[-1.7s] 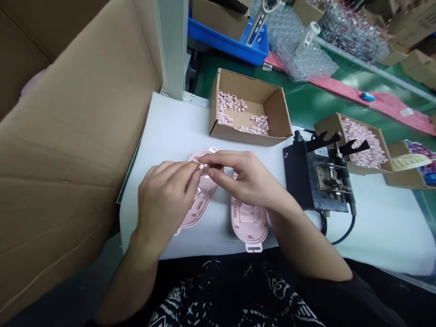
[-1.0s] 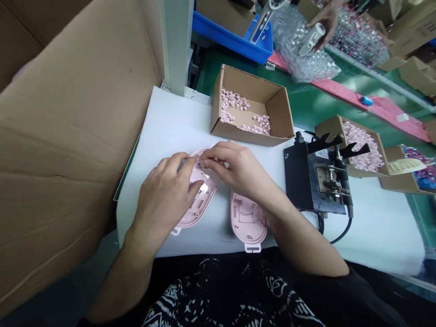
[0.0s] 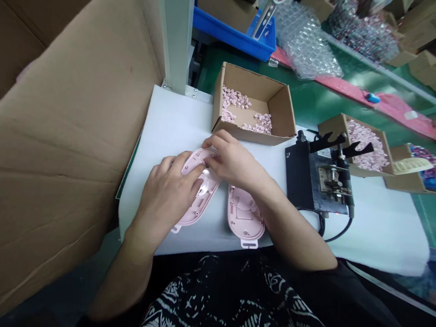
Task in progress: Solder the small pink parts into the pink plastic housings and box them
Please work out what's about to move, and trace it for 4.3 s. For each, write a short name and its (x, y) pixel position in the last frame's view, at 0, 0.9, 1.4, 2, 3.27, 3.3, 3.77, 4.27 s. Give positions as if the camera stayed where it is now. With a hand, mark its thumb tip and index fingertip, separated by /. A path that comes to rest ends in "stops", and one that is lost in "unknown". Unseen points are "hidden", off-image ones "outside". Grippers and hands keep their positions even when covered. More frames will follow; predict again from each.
pink plastic housing: (196, 188) (206, 192) (208, 196) (209, 193) stops
black soldering iron: (345, 176) (368, 175) (298, 191) (275, 208) stops
left hand: (198, 179)/(205, 164) (214, 163)/(207, 159) (214, 170)/(216, 163) (213, 171)/(216, 160) stops
right hand: (211, 156)/(202, 148) (364, 182)/(359, 180) (317, 204)/(318, 179) (263, 200)/(267, 203) (260, 195)/(264, 201) stops

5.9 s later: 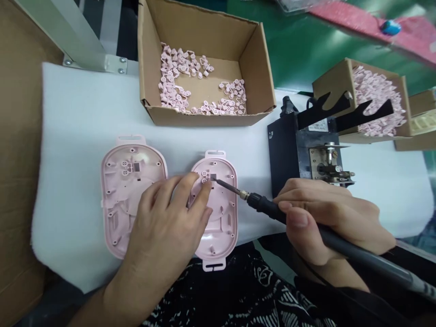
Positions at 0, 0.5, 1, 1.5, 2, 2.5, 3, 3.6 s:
black soldering iron: (310, 229) (302, 224) (301, 224) (300, 221) (301, 223) (301, 222) (299, 224) outside
left hand: (202, 204)/(209, 181) (202, 203)/(210, 181) (203, 203)/(210, 182) (202, 202)/(211, 182) (203, 202)/(211, 183) (202, 202)/(210, 182) (201, 202)/(210, 183) (183, 240)/(169, 191)
right hand: (285, 204)/(288, 223) (275, 199)/(280, 219) (273, 199)/(280, 218) (270, 200)/(285, 221) (269, 201)/(286, 222) (273, 201)/(285, 222) (272, 202)/(281, 221) (395, 169)/(419, 154)

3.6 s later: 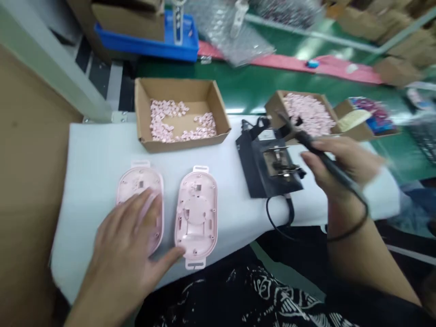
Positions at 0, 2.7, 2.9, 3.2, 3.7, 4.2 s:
black soldering iron: (322, 156) hidden hidden hidden (300, 165) (300, 165)
pink plastic housing: hidden hidden hidden hidden outside (136, 267)
pink plastic housing: hidden outside outside outside (190, 242) (212, 206)
left hand: (176, 239)/(161, 199) outside outside unknown

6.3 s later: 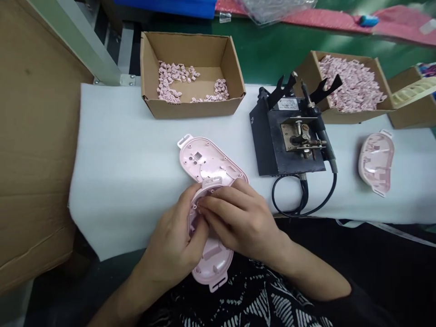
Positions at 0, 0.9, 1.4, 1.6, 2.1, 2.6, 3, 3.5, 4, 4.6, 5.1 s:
black soldering iron: (322, 134) (322, 134) (322, 134) (322, 134) (322, 134) (322, 134) (322, 134) (322, 134) (322, 134) (322, 134) (382, 106)
pink plastic housing: (211, 234) (206, 235) (133, 188) stops
pink plastic housing: (211, 167) (211, 167) (211, 167) (211, 167) (211, 173) (214, 184) (224, 200) (223, 200) (220, 203) (217, 200) (217, 192)
small pink button part: hidden (199, 206) hidden hidden hidden hidden (121, 161) stops
left hand: (204, 214)/(206, 184) (197, 206)/(196, 188) (136, 144)/(136, 116) (149, 141)/(149, 114) (178, 154)/(175, 140) (191, 163)/(193, 157) (206, 193)/(207, 172) (213, 199)/(214, 176) (212, 192)/(214, 172) (211, 180)/(212, 168) (212, 166)/(206, 159)
right hand: (208, 209)/(201, 204) (233, 202)/(221, 177) (330, 62)/(311, 63) (243, 64)/(230, 71) (216, 82)/(212, 89) (268, 131)/(271, 136) (221, 198)/(220, 202) (220, 192)/(225, 188) (219, 187)/(214, 172) (328, 136)/(336, 113) (386, 107)/(370, 104)

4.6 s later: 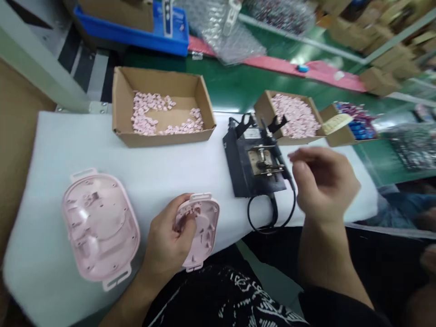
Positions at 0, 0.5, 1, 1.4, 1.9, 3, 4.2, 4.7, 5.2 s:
black soldering iron: (277, 153) (316, 147) (291, 183) (270, 213) (265, 215) (261, 213) (271, 211) (269, 207) (235, 213)
pink plastic housing: (101, 228) (101, 228) (101, 228) (101, 228) (101, 228) (101, 228) (101, 228) (101, 228) (118, 234)
pink plastic housing: (198, 232) (197, 224) (197, 224) (198, 221) (198, 220) (198, 220) (199, 221) (188, 194) (188, 194)
left hand: (191, 212)/(192, 197) (191, 198)/(185, 188) (192, 201)/(192, 188) (193, 203)/(192, 190) (193, 202)/(193, 190) (194, 203)/(194, 189) (194, 203)/(193, 190) (117, 218)/(100, 190) (112, 203)/(96, 192)
right hand: (284, 169)/(286, 151) (318, 148)/(308, 146) unknown

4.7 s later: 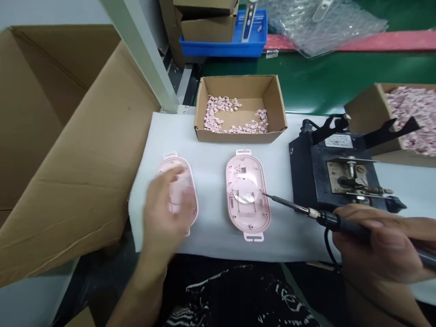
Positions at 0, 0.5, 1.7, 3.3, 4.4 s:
black soldering iron: (354, 229) (300, 214) (229, 199) (234, 202) outside
pink plastic housing: (178, 193) (184, 200) (186, 203) (186, 203) (176, 204)
left hand: (192, 187)/(186, 164) (185, 177)/(177, 167) (186, 181)/(189, 168) (184, 181)/(188, 168) (183, 172)/(180, 167)
right hand: (363, 221)/(367, 231) (277, 205)/(283, 198) (220, 194)/(220, 196) (223, 196)/(223, 199) (411, 164)/outside

